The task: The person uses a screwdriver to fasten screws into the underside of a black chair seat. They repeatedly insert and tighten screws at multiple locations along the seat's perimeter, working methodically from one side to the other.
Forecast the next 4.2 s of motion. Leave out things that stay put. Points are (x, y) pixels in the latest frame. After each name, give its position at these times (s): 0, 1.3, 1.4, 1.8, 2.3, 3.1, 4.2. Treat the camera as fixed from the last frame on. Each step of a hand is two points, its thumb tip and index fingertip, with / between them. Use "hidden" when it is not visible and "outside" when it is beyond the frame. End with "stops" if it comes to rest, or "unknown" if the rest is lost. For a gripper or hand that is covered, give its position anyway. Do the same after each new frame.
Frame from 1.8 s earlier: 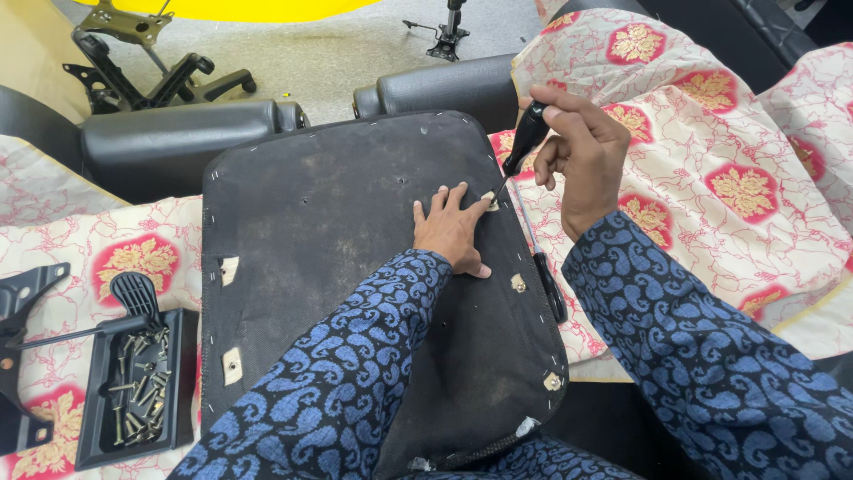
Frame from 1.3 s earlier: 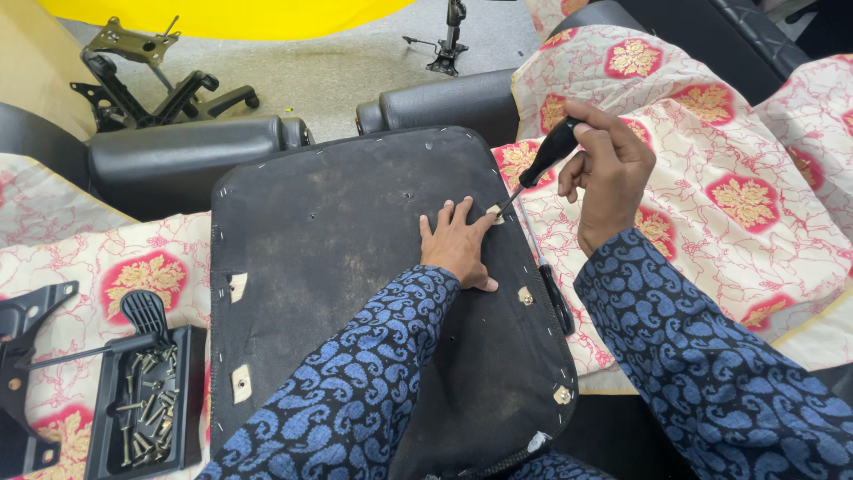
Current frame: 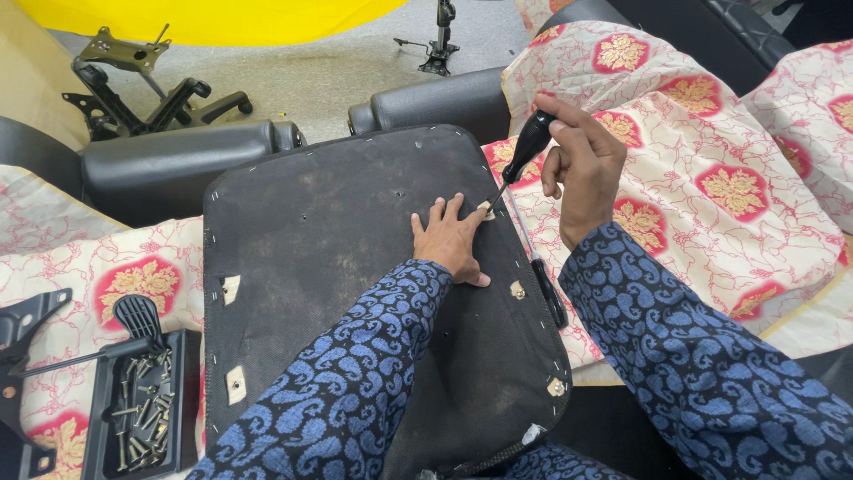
right hand: (555, 126)/(539, 100) (534, 108)/(521, 91) (544, 109)/(526, 99) (534, 106)/(534, 90) (549, 119)/(541, 99) (546, 115)/(550, 96) (540, 106)/(528, 88)

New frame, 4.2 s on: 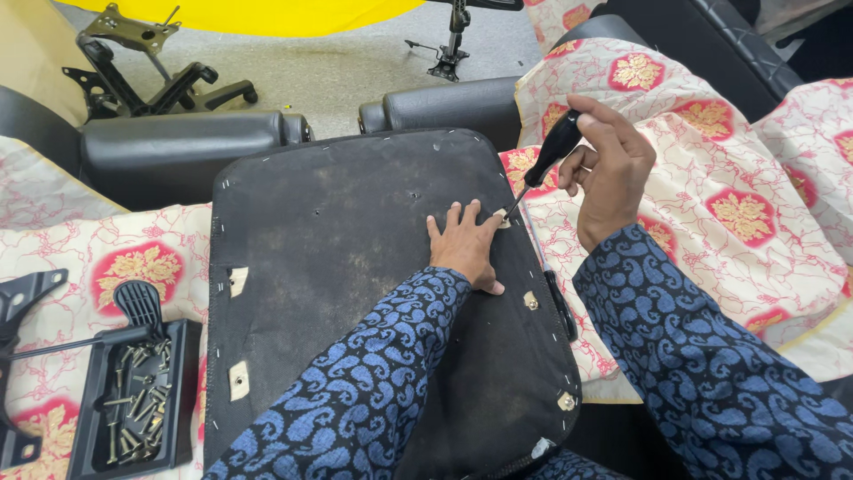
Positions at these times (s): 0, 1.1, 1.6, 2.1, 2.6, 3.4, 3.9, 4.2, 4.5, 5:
black-handled screwdriver: (545, 161) (542, 159) (546, 162) (561, 161) (550, 161) (553, 164) (556, 162) (552, 165) (565, 163) (562, 163)
right hand: (584, 123)/(572, 103) (577, 121)/(566, 104) (593, 126)/(576, 107) (614, 121)/(599, 107) (575, 112)/(578, 99) (584, 119)/(583, 104) (586, 118)/(586, 103) (586, 116)/(579, 107) (619, 128)/(602, 107) (607, 130)/(596, 109)

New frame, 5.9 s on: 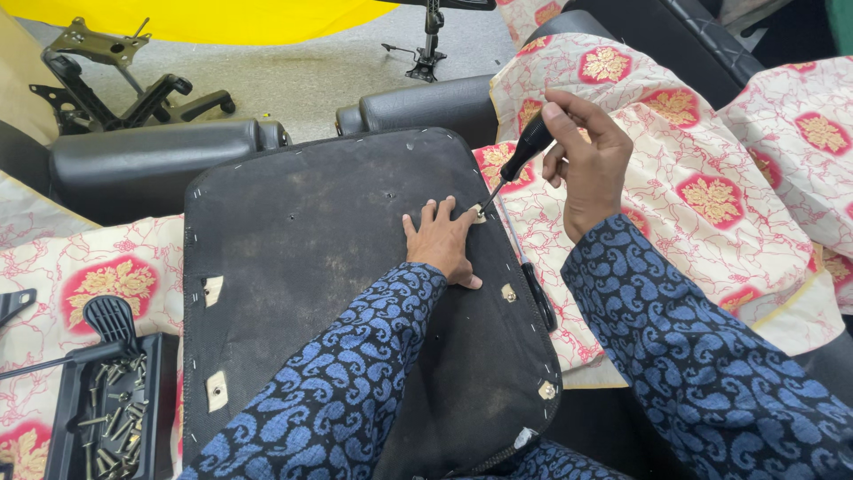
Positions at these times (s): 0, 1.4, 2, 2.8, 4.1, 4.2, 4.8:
right hand: (551, 112)/(548, 96) (540, 107)/(541, 90) (542, 113)/(536, 89) (568, 119)/(545, 103) (563, 115)/(544, 94) (557, 114)/(544, 95) (548, 109)/(538, 102)

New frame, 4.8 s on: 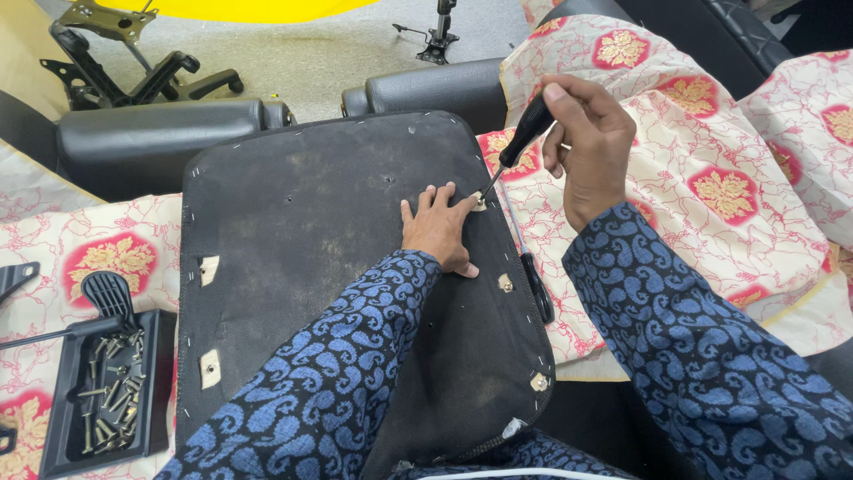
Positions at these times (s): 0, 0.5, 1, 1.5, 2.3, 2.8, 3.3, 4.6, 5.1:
black-handled screwdriver: (520, 141) (518, 139) (521, 139) (519, 143) (534, 144) (524, 143) (574, 176) hidden hidden
left hand: (474, 276)/(475, 198) (473, 277)/(475, 198) (473, 276)/(474, 197) (473, 276)/(474, 197) (472, 277)/(473, 197) (473, 276)/(472, 198) (471, 276)/(473, 199) (474, 275)/(457, 188) (473, 276)/(456, 189)
right hand: (556, 92)/(546, 84) (558, 87)/(545, 75) (572, 89)/(553, 77) (571, 95)/(552, 83) (567, 96)/(573, 82) (554, 99)/(553, 77) (642, 171)/(640, 174) (476, 198)/(472, 177) (474, 197)/(472, 179)

